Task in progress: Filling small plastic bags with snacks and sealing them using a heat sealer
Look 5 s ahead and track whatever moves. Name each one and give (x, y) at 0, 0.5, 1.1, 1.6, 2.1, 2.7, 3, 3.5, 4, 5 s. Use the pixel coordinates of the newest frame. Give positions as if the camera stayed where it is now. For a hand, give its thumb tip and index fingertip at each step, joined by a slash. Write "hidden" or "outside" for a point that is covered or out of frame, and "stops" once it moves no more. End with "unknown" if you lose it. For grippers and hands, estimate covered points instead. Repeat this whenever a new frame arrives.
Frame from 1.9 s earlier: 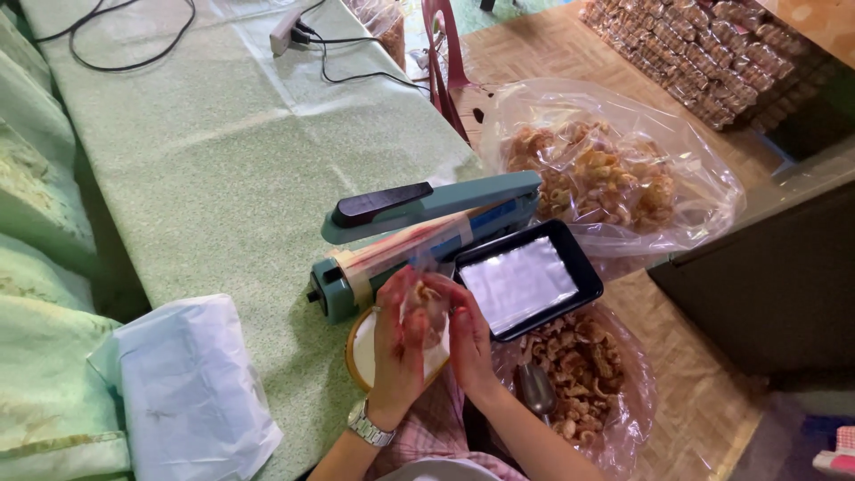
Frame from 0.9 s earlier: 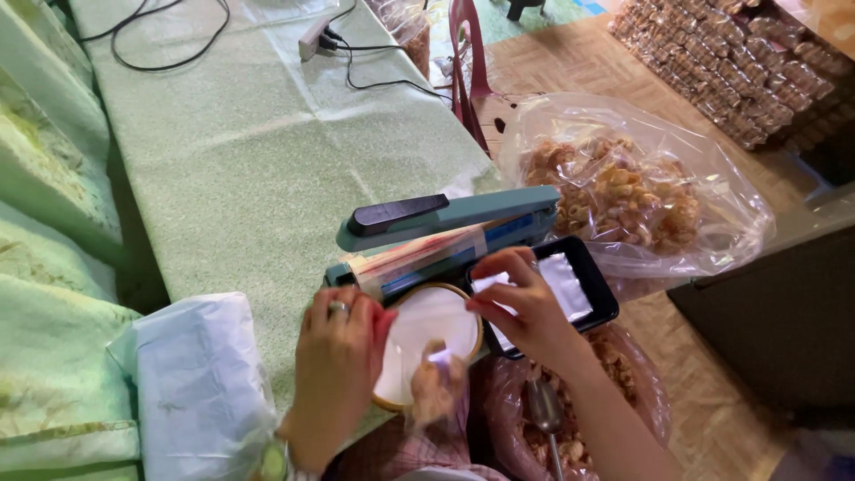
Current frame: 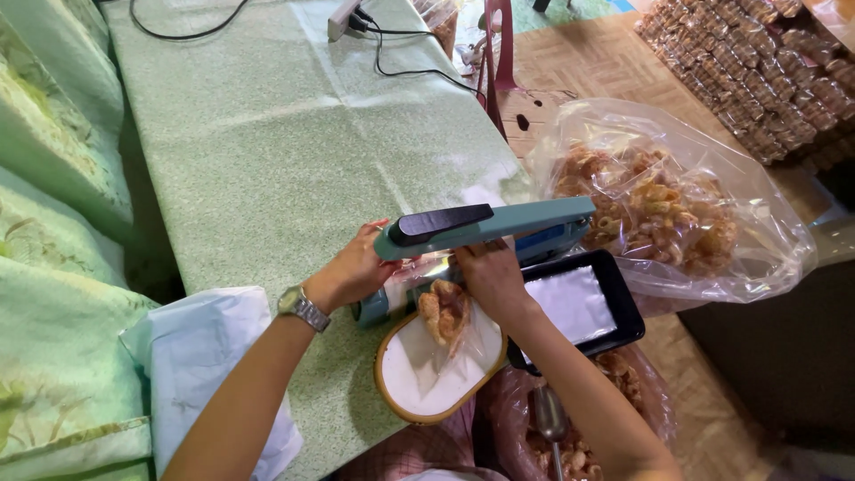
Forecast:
small clear plastic snack bag: (445, 313) (446, 310) (445, 309) (442, 307) (442, 307) (440, 313) (437, 312) (467, 324) (785, 246) hidden
left hand: (406, 269)/(406, 249) (392, 238)/(395, 256) (401, 238)/(407, 240) (394, 236)/(394, 248) (399, 221)/(388, 232) (405, 222)/(387, 240) (410, 224)/(390, 240) (509, 175)/(491, 162) (601, 311)/(604, 284) (508, 334)/(530, 312)
right hand: (459, 256)/(454, 250) (442, 142)/(436, 120) (389, 208)/(390, 193) (391, 198)/(386, 187) (449, 246)/(451, 249) (446, 300)/(444, 294) (444, 300)/(441, 291) (466, 354)/(464, 309) (744, 263)/(814, 259) (568, 341)/(579, 326)

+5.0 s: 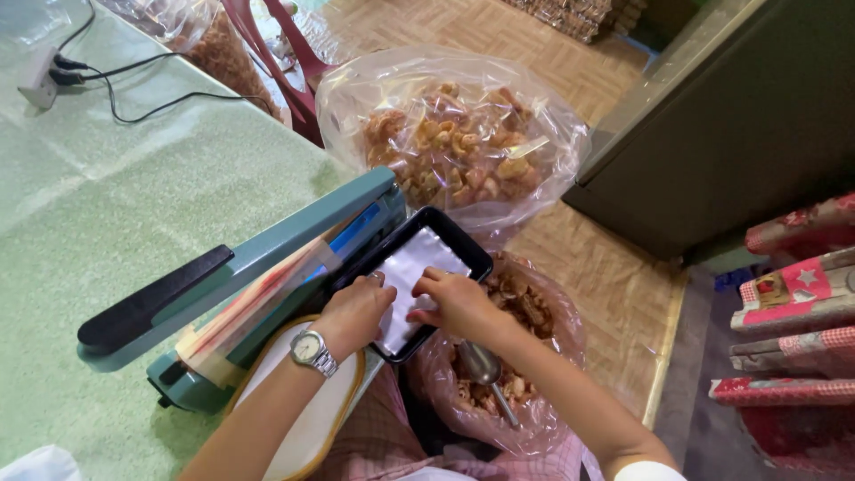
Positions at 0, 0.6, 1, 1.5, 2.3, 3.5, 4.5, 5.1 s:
small clear plastic snack bag: (405, 297) (394, 308) (400, 306) (447, 370) (440, 365) (451, 340) (457, 330) (461, 314)
metal scoop: (481, 365) (481, 365) (481, 365) (477, 356) (538, 311) (510, 336) (500, 358) (491, 359)
left hand: (372, 334)/(383, 303) (374, 333)/(376, 315) (375, 303)/(378, 307) (461, 419)/(449, 420) (432, 385)/(433, 379) (456, 374)/(457, 368) (458, 354)/(463, 347) (464, 344)/(467, 335)
right hand: (417, 318)/(421, 299) (397, 331)/(407, 308) (422, 300)/(427, 292) (501, 383)/(504, 382) (549, 333)/(553, 328) (533, 343)/(538, 353) (520, 366)/(520, 375) (526, 375)/(522, 359)

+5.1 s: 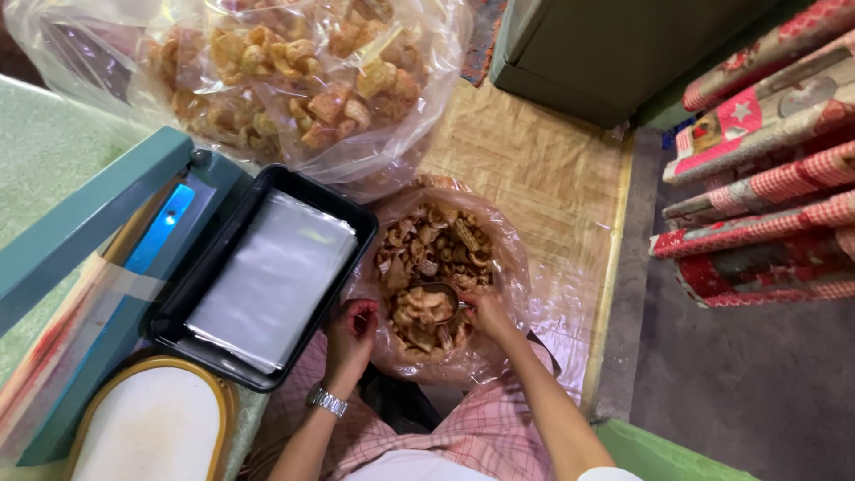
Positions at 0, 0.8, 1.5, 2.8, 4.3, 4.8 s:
small clear plastic snack bag: (366, 286) (400, 291) (403, 300) (410, 301) (424, 329) (407, 325)
metal scoop: (432, 303) (449, 311) (448, 326) (456, 320) (472, 310) (400, 321)
left hand: (378, 318)/(378, 309) (396, 316)/(402, 306) (402, 330)/(407, 318) (424, 321)/(426, 317) (414, 315)/(414, 311) (403, 317)/(404, 313)
right hand: (466, 314)/(459, 299) (481, 332)/(478, 315) (476, 352)/(474, 333) (492, 350)/(485, 332) (512, 340)/(513, 332) (428, 358)/(447, 310)

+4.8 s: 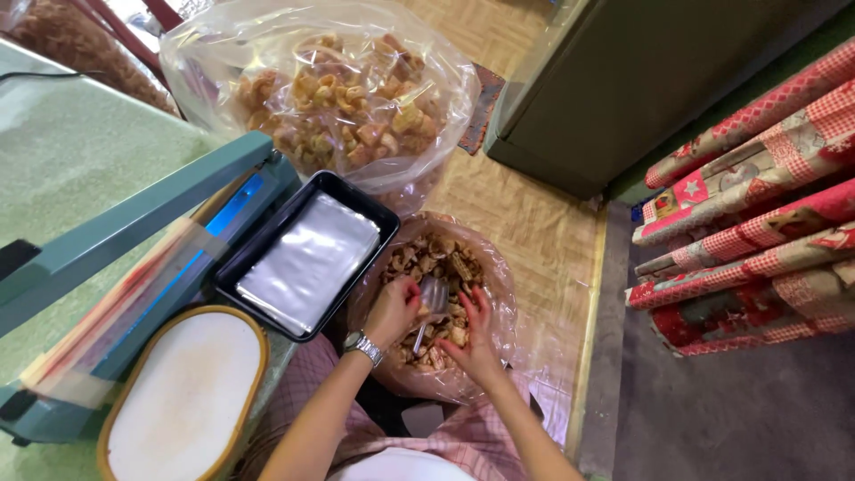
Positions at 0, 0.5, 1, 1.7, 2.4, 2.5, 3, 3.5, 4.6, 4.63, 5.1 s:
small clear plastic snack bag: (418, 310) (408, 335) (298, 320) (134, 371) (120, 388) (116, 392) (92, 422) (94, 430) (173, 364) (172, 363) (150, 361)
left hand: (416, 303)/(417, 299) (407, 357)/(420, 315) (299, 416)/(227, 268) (86, 419)/(100, 353) (112, 432)/(46, 386) (138, 422)/(37, 387) outside/(6, 398) (39, 438)/(6, 429) (66, 338)/(33, 337) (65, 338)/(24, 336) (50, 350)/(70, 325)
right hand: (434, 340)/(455, 299) (396, 304)/(407, 303) (305, 391)/(297, 279) (191, 399)/(141, 320) (191, 332)/(115, 334) (162, 353)/(112, 354) (126, 389)/(86, 369) (79, 398)/(60, 393) (122, 297)/(129, 292) (126, 295)/(128, 290) (92, 322)/(87, 317)

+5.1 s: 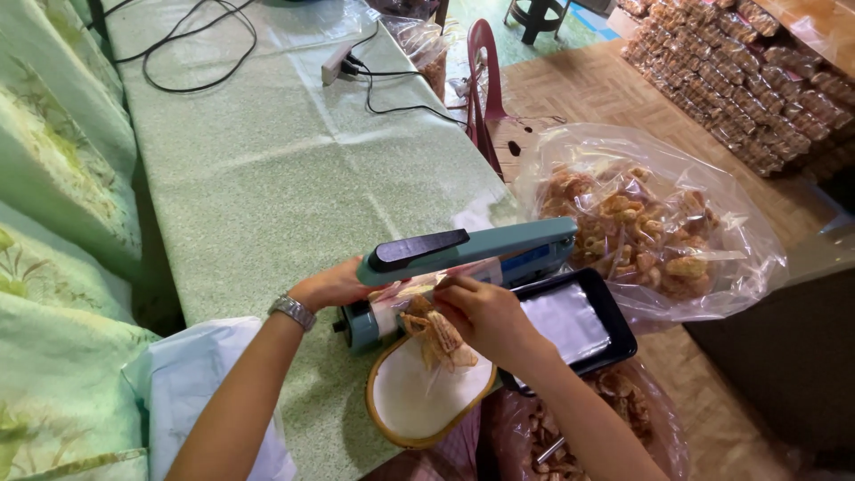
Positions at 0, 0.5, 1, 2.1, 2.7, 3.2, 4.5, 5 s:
left hand: (384, 292)/(393, 281) (386, 257)/(388, 279) (382, 275)/(382, 279) (399, 245)/(387, 255) (389, 242)/(382, 261) (406, 240)/(399, 254) (552, 332)/(561, 329) (511, 350)/(522, 341)
right hand: (444, 296)/(441, 290) (371, 236)/(371, 211) (367, 246)/(369, 239) (449, 314)/(456, 337) (433, 325)/(435, 318) (432, 324)/(435, 321) (622, 322)/(629, 311) (545, 351)/(550, 355)

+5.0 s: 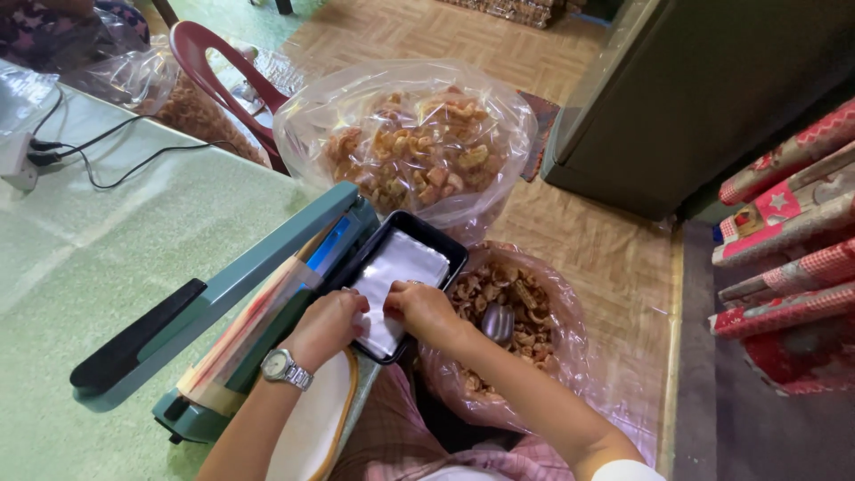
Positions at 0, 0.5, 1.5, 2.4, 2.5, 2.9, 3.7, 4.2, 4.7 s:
small clear plastic snack bag: (379, 318) (438, 308) (438, 415) (456, 415) (454, 412) (435, 396) (435, 357) (477, 311) (498, 311)
metal scoop: (497, 325) (497, 325) (495, 317) (496, 336) (489, 348) (486, 338) (490, 351) (520, 353) (526, 336)
left hand: (357, 333)/(362, 319) (413, 323)/(422, 309) (422, 430)/(417, 418) (418, 429)/(423, 421) (418, 423)/(425, 410) (409, 408)/(413, 396) (431, 364)/(432, 354) (476, 333)/(480, 325) (494, 325)/(496, 322)
right hand: (385, 315)/(391, 315) (450, 294)/(450, 296) (487, 349)/(495, 353) (509, 350)/(504, 359) (496, 362)/(492, 365) (495, 366)/(492, 358) (513, 379)/(512, 361) (550, 386)/(547, 366) (559, 367)/(557, 357)

